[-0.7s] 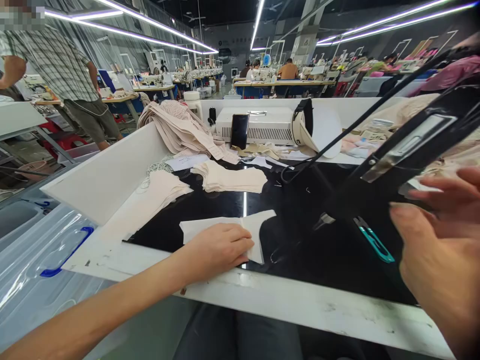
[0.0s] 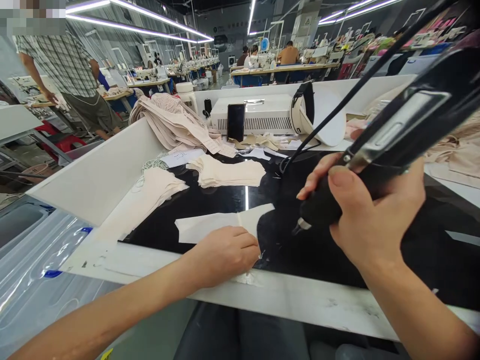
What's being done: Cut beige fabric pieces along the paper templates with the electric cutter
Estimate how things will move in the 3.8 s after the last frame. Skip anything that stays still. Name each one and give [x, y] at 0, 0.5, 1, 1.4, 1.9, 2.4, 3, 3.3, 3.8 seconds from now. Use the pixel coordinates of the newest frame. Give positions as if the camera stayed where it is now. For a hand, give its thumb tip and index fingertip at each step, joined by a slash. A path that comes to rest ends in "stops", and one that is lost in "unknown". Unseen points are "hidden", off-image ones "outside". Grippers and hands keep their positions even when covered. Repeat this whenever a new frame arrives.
black electric cutter: [390, 138] hidden hidden hidden hidden hidden hidden [310, 196] [302, 195]
left hand: [255, 251]/[249, 261] [263, 260]/[256, 261] [261, 250]/[253, 260] [263, 250]/[253, 257] [257, 256]/[258, 260] [256, 260]/[261, 252] stops
right hand: [317, 171]/[351, 150] [298, 216]/[319, 183] [300, 212]/[323, 183] [298, 207]/[320, 181] [296, 209]/[321, 181] [295, 209]/[320, 180] [295, 207]/[323, 178] [300, 200]/[329, 174] [293, 202]/[320, 177]

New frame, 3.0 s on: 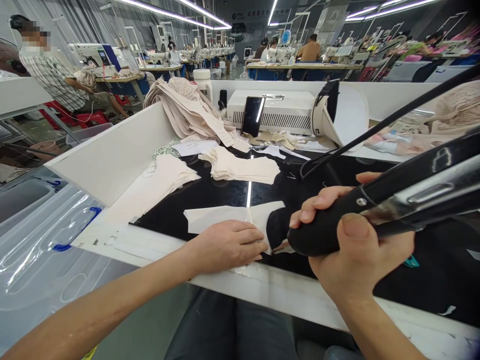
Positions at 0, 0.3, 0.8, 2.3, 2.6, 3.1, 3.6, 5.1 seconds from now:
pale beige fabric piece: [233, 215] [232, 215] [233, 215] [236, 228] [212, 226] stops
black electric cutter: [399, 193] [399, 190] [394, 190] [466, 154] [444, 163] [433, 166] [425, 168] [427, 172]
left hand: [263, 254]/[266, 249] [265, 253]/[266, 248] [264, 254]/[265, 248] [258, 271]/[264, 266] [281, 253]/[283, 245] [277, 246]/[275, 242] [280, 247]/[278, 241] [268, 244]/[265, 245]
right hand: [330, 205]/[357, 179] [337, 198]/[366, 175] [329, 200]/[355, 177] [371, 165]/[398, 167] [369, 170]/[380, 171] [363, 171]/[368, 174] [357, 172]/[362, 178] [360, 180]/[364, 179]

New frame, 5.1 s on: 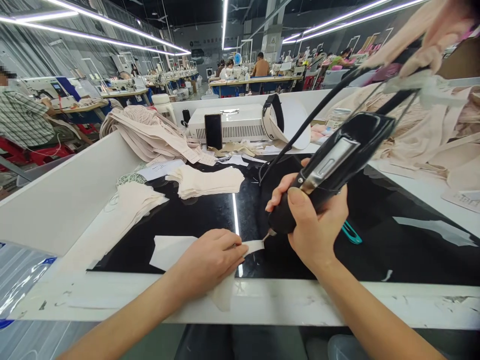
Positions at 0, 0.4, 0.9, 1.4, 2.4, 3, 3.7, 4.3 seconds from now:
pale beige fabric piece: [185, 248] [186, 247] [187, 247] [188, 247] [187, 247] [187, 247] [196, 238] [196, 238]
black electric cutter: [330, 170] [331, 168] [316, 165] [314, 164] [324, 175] [332, 174] [339, 190] [341, 191]
left hand: [245, 254]/[244, 256] [244, 252]/[243, 258] [244, 252]/[245, 256] [245, 252]/[245, 258] [244, 253]/[244, 257] [242, 250]/[244, 256] [214, 251]/[230, 255] [231, 258]/[232, 259]
right hand: [285, 186]/[297, 181] [284, 187]/[302, 178] [271, 182]/[289, 175] [269, 183]/[288, 175] [271, 196]/[287, 181] [281, 193]/[299, 176] [278, 207]/[300, 198] [275, 212]/[300, 206]

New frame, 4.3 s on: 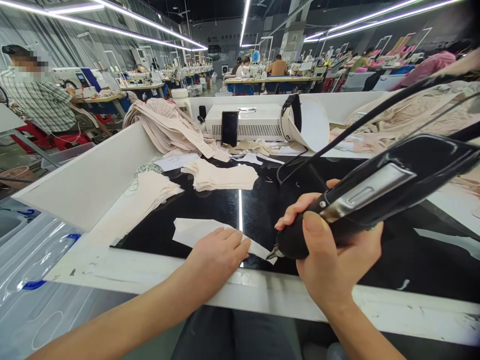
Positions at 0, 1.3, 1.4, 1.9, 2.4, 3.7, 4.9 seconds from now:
pale beige fabric piece: [206, 229] [216, 234] [216, 234] [217, 231] [218, 231] [232, 241] [225, 235]
black electric cutter: [371, 190] [325, 164] [317, 166] [323, 172] [322, 171] [313, 151] [337, 182]
left hand: [239, 251]/[240, 253] [266, 303]/[260, 251] [266, 303]/[260, 251] [256, 285]/[253, 251] [256, 292]/[252, 256] [209, 243]/[228, 247] [250, 266]/[253, 272]
right hand: [299, 206]/[321, 204] [277, 180]/[300, 170] [272, 180]/[294, 171] [269, 187]/[296, 178] [271, 187]/[297, 176] [266, 170]/[291, 165] [283, 198]/[304, 176]

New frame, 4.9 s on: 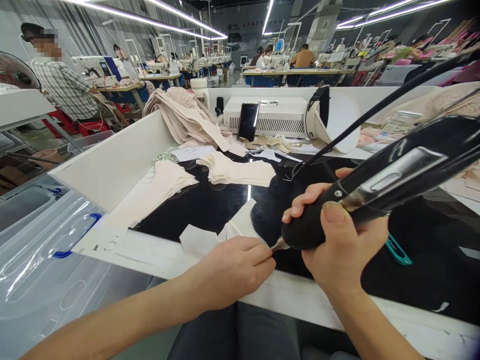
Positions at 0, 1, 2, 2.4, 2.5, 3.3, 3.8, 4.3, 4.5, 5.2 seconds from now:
pale beige fabric piece: [236, 229] [237, 225] [237, 223] [238, 223] [238, 223] [251, 244] [252, 245] [255, 248] [256, 253] [247, 269]
black electric cutter: [383, 183] [382, 186] [361, 176] [350, 167] [350, 167] [365, 187] [350, 174] [346, 164] [349, 174] [357, 178]
left hand: [260, 262]/[262, 269] [257, 258]/[261, 253] [259, 259]/[266, 252] [259, 260]/[267, 253] [262, 265]/[267, 253] [260, 267]/[262, 254] [259, 269]/[263, 256] [262, 278]/[265, 256] [268, 284]/[264, 258] [244, 244]/[250, 239]
right hand: [313, 195]/[336, 175] [313, 194]/[336, 176] [297, 180]/[328, 169] [291, 174]/[314, 177] [289, 177]/[315, 171] [300, 191]/[327, 172] [289, 179]/[316, 169] [283, 177]/[308, 168] [286, 182]/[313, 169] [287, 186]/[314, 172]

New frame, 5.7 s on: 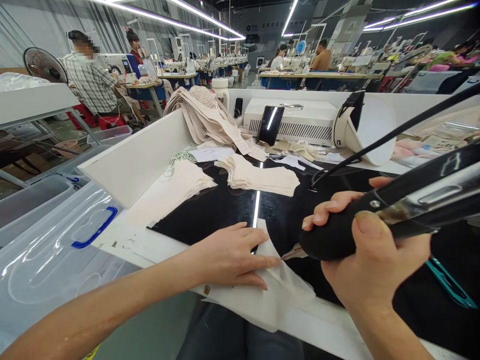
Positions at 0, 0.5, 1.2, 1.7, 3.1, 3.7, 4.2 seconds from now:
pale beige fabric piece: [271, 285] [275, 284] [276, 283] [277, 283] [254, 281] [259, 279] [260, 288]
black electric cutter: [405, 203] [391, 192] [384, 174] [388, 171] [399, 160] stops
teal thread snips: [448, 280] [448, 280] [448, 280] [448, 280] [448, 280] [401, 250] [433, 272]
left hand: [269, 289]/[277, 261] [272, 292]/[277, 263] [272, 289]/[281, 262] [269, 288]/[279, 261] [264, 242]/[258, 248] [276, 251]/[260, 249] [301, 246]/[274, 252]
right hand: [339, 200]/[372, 184] [325, 189]/[354, 190] [325, 176]/[351, 172] [316, 177]/[349, 173] [374, 248]/[384, 213] [384, 246]/[377, 245] [407, 256]/[393, 267]

